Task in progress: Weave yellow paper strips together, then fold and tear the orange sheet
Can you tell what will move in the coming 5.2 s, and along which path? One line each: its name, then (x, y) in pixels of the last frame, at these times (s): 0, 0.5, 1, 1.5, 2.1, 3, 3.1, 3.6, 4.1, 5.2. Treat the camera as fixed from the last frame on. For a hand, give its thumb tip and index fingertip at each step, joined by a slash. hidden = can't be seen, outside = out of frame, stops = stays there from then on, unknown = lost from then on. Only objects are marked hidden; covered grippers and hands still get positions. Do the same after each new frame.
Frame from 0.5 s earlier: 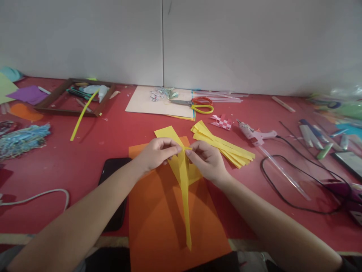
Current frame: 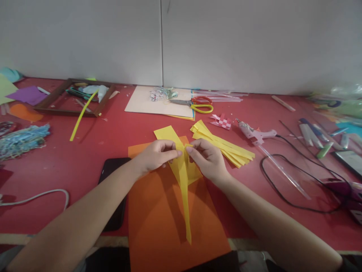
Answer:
long yellow paper strip: (184, 187) (187, 183) (188, 182) (186, 181) (180, 182) (185, 171) (185, 171) (187, 169) (184, 164) (183, 162)

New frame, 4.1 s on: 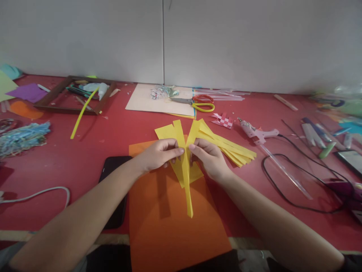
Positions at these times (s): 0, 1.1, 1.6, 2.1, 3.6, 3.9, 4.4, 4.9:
long yellow paper strip: (186, 162) (185, 161) (185, 160) (187, 160) (185, 156) (185, 155) (188, 154) (187, 157)

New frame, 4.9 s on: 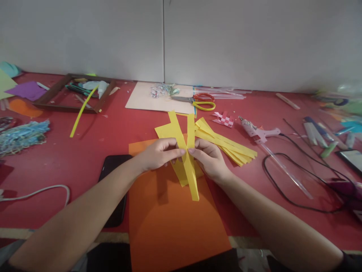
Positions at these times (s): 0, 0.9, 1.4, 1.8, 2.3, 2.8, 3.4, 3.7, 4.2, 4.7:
long yellow paper strip: (187, 156) (184, 151) (185, 151) (185, 149) (187, 152) (187, 152) (188, 152) (186, 150) stops

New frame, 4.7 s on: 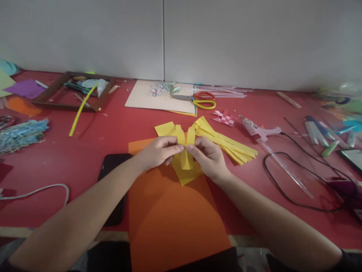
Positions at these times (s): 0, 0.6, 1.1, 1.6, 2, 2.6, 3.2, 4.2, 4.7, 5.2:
long yellow paper strip: (186, 147) (188, 148) (187, 146) (187, 147) (186, 145) (182, 142) (187, 142) (184, 164) (184, 151) (186, 151)
left hand: (187, 147)/(175, 153) (189, 151)/(177, 160) (188, 150)/(175, 158) (187, 148)/(181, 158) (189, 153)/(183, 162) (189, 150)/(183, 158) (189, 157)/(184, 164) (185, 179)/(176, 186) (178, 166)/(170, 172) (184, 162)/(171, 170)
right hand: (187, 145)/(196, 153) (190, 144)/(197, 152) (189, 147)/(198, 157) (192, 142)/(199, 152) (189, 147)/(195, 155) (193, 143)/(199, 152) (185, 152)/(195, 158) (192, 144)/(181, 142) (186, 152)/(190, 144) (194, 143)/(198, 139)

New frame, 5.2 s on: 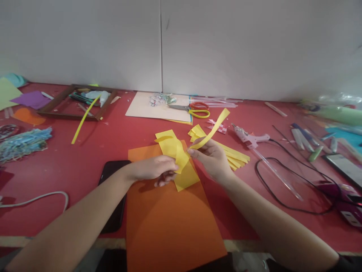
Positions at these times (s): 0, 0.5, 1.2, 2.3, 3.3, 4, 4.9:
long yellow paper strip: (182, 156) (180, 157) (178, 160) (207, 131) (218, 147) stops
wide yellow paper piece: (176, 155) (176, 155) (176, 155) (176, 155) (176, 156) (181, 164) (181, 153)
left hand: (180, 167)/(168, 175) (181, 160)/(179, 173) (183, 171)/(178, 181) (186, 161)/(182, 169) (167, 140)/(164, 134) (175, 139)/(174, 136) (175, 141)/(178, 136)
right hand: (189, 150)/(193, 145) (184, 153)/(189, 146) (179, 163)/(181, 146) (214, 136)/(215, 132) (181, 167)/(179, 152) (181, 158)/(186, 153) (173, 172)/(184, 152)

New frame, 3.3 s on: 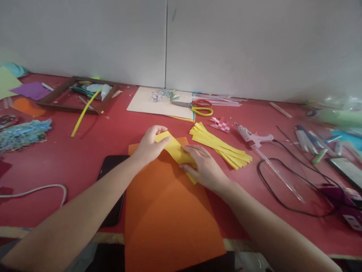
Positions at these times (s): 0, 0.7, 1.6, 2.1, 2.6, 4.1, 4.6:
wide yellow paper piece: (178, 153) (183, 161) (184, 149) (185, 153) (181, 154) (184, 151) (195, 137)
left hand: (169, 137)/(166, 131) (177, 135)/(176, 133) (177, 137)/(181, 133) (181, 147)/(177, 142) (177, 141)/(177, 144) (182, 152)/(180, 150) (176, 138)/(171, 138)
right hand: (182, 165)/(180, 149) (183, 155)/(188, 151) (174, 169)/(186, 150) (187, 166)/(182, 149) (182, 163)/(185, 159) (187, 155)/(185, 155) (186, 157)/(186, 159)

